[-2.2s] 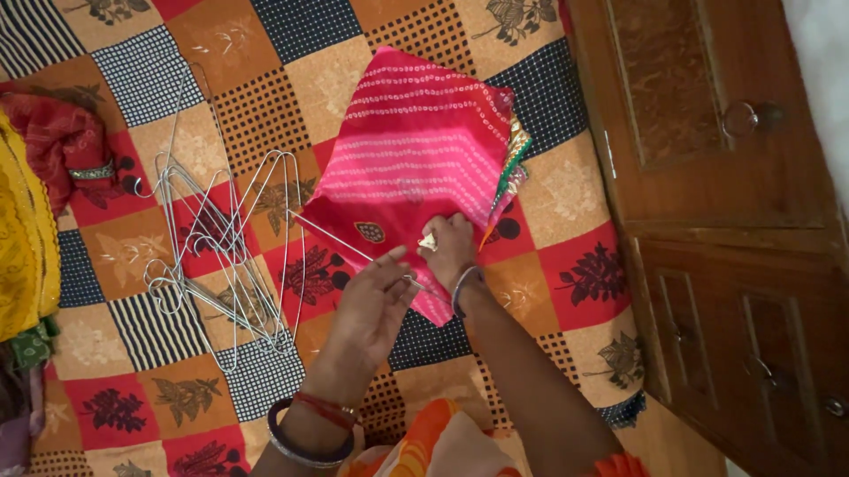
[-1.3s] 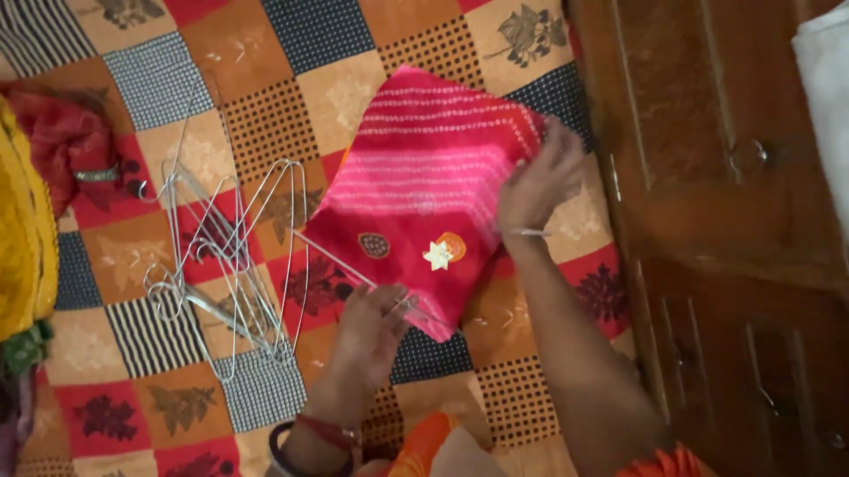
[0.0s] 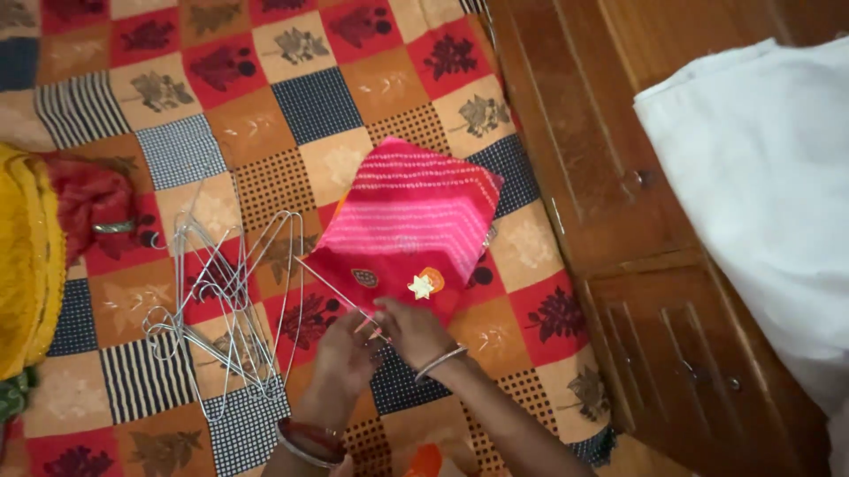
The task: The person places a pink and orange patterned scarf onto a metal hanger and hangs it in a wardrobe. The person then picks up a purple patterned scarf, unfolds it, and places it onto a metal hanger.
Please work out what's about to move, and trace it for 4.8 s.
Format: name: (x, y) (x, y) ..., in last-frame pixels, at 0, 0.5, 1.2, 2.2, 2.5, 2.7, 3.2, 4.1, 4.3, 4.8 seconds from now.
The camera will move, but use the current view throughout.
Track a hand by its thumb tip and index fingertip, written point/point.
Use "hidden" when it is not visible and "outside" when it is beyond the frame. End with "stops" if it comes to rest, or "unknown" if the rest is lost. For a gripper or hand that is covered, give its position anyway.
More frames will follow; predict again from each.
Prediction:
pink and orange patterned scarf: (411, 225) (420, 260) (305, 455) outside hidden hidden hidden outside outside outside
metal wire hanger: (371, 319) (343, 317) hidden hidden hidden hidden hidden hidden hidden outside
left hand: (354, 313)/(369, 311) (375, 296)/(382, 298) (296, 312)/(311, 241) (128, 374)/(249, 268) (102, 437)/(230, 305) outside/(188, 329) outside outside outside unknown
right hand: (380, 318)/(378, 310) (321, 352)/(331, 348) unknown

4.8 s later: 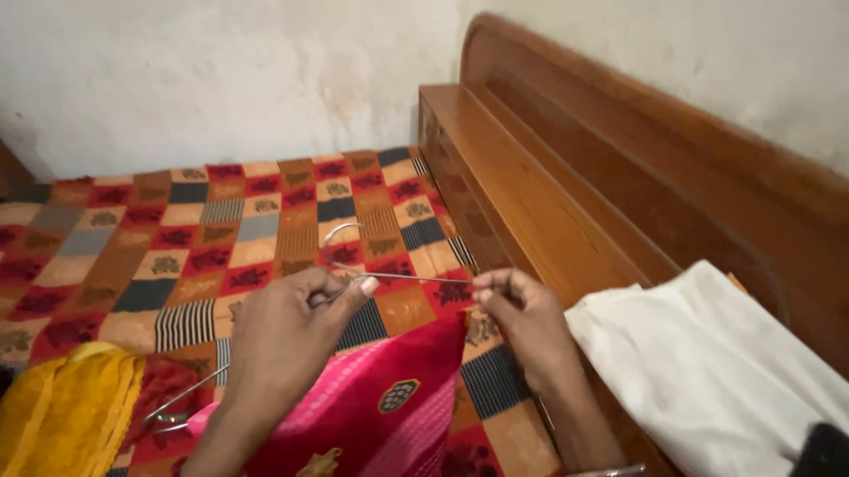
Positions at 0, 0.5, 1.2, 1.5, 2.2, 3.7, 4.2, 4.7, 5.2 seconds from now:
pink and orange patterned scarf: (378, 404) (367, 443) (395, 466) (401, 447) (393, 428) (387, 401) (377, 415) (364, 415) (367, 417)
metal wire hanger: (356, 281) (311, 349) (336, 384) (363, 376) (384, 342) (354, 306) (358, 301) (343, 296) (345, 292)
left hand: (371, 281)/(338, 317) (337, 335)/(317, 382) (352, 365)/(362, 410) (356, 363)/(385, 384) (381, 386)/(380, 351) (281, 359)/(296, 336) (284, 403)/(245, 401) (295, 457)/(291, 436) (285, 461)/(282, 443)
right hand: (478, 295)/(472, 287) (445, 361)/(454, 358) (467, 375)/(478, 364) (412, 398)/(417, 392) (421, 377)/(411, 374) (407, 318)/(406, 331) (410, 313)/(408, 329) (395, 306)/(391, 317) (397, 301)/(395, 313)

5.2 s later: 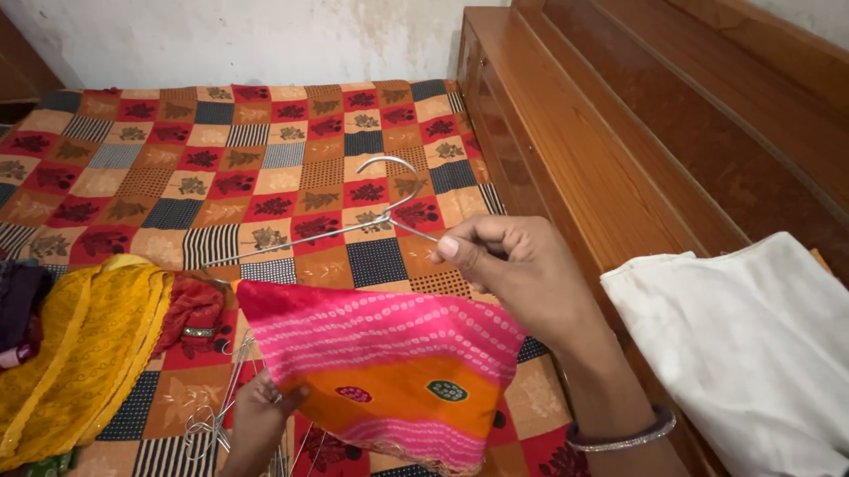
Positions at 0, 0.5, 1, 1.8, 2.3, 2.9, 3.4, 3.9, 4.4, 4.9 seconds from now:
pink and orange patterned scarf: (391, 364) (380, 357) (367, 390) (372, 382) (379, 368) (397, 351) (386, 386) (362, 387) (363, 384) (345, 395)
metal wire hanger: (385, 228) (353, 256) (328, 285) (311, 280) (337, 276) (339, 275) (337, 278) (324, 282) (329, 284) (315, 282)
left hand: (305, 394)/(303, 376) (343, 332)/(340, 299) (344, 280)/(336, 307) (331, 269)/(324, 310) (346, 262)/(356, 294) (343, 264)/(362, 285) (351, 257)/(367, 294) (357, 280)/(341, 312) (348, 279)/(352, 301) (336, 273)/(343, 295)
right hand: (443, 244)/(438, 258) (413, 291)/(393, 305) (398, 335)/(393, 329) (454, 289)/(464, 287) (388, 370)/(408, 358) (338, 412)/(343, 408) (459, 305)/(464, 291) (446, 318)/(452, 317) (439, 310)/(448, 300) (400, 305)/(380, 274)

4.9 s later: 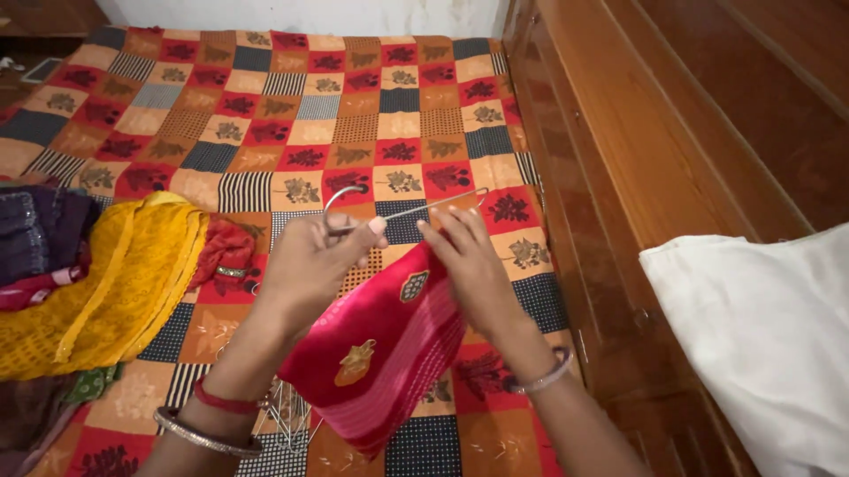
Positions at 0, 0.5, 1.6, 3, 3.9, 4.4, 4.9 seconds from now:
pink and orange patterned scarf: (378, 344) (382, 331) (362, 354) (309, 354) (259, 356) (252, 307) (70, 295)
metal wire hanger: (356, 232) (362, 212) (360, 265) (278, 166) (184, 130) outside hidden
left hand: (377, 225)/(382, 247) (383, 207)/(384, 236) (353, 238)/(370, 232) (152, 273)/(142, 267) (362, 303)/(336, 243) (346, 174)/(321, 134) (250, 79)/(221, 27)
right hand: (434, 264)/(417, 231) (415, 295)/(422, 268) (378, 322)/(355, 318) (333, 181)/(345, 191) (261, 157)/(276, 164) outside outside

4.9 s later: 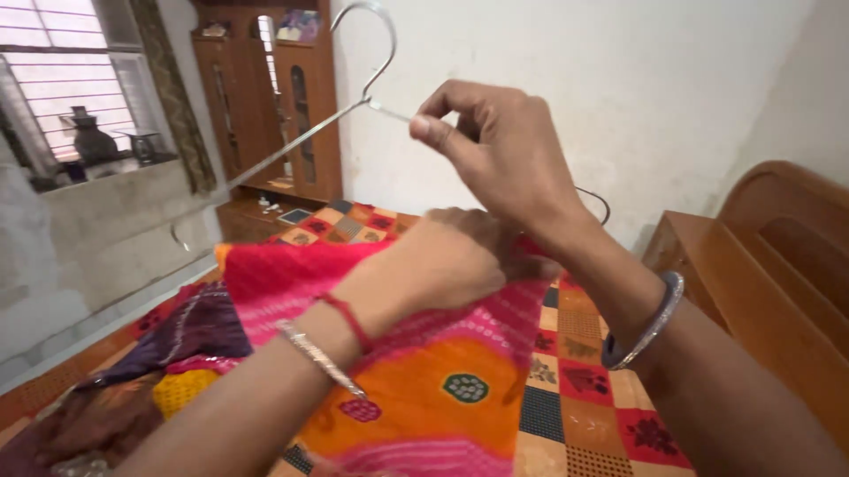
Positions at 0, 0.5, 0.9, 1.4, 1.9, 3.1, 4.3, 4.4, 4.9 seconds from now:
pink and orange patterned scarf: (405, 355) (189, 351) outside outside outside outside outside outside hidden
metal wire hanger: (367, 111) (170, 84) outside outside outside outside hidden hidden hidden
left hand: (541, 270)/(519, 240) (235, 247)/(199, 256) outside outside outside outside outside outside outside
right hand: (419, 123)/(428, 125) (227, 102)/(246, 105) outside outside outside outside outside outside outside

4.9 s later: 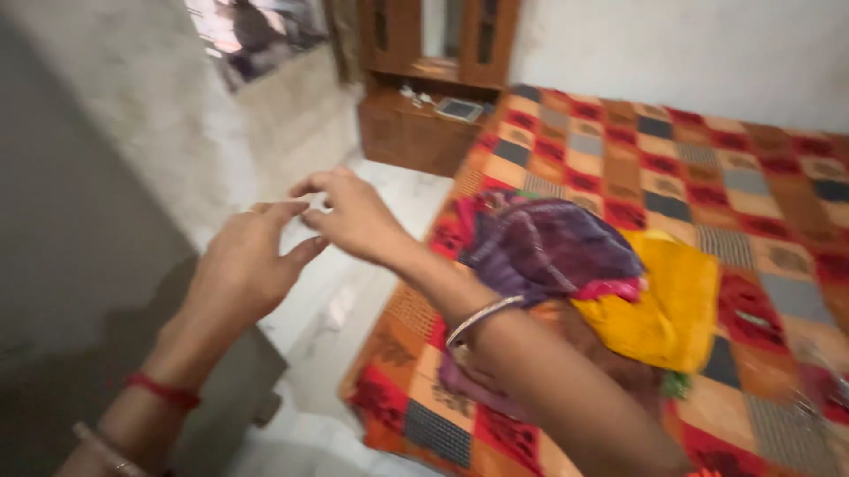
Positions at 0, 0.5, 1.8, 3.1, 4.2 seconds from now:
purple patterned scarf: (550, 249) (519, 269) (557, 235) (839, 357) (815, 426)
left hand: (319, 245)/(303, 213) (551, 293)/(535, 270) (703, 288)/(660, 244) outside outside
right hand: (303, 216)/(298, 194) (567, 289)/(566, 284) (701, 231)/(689, 223) outside outside

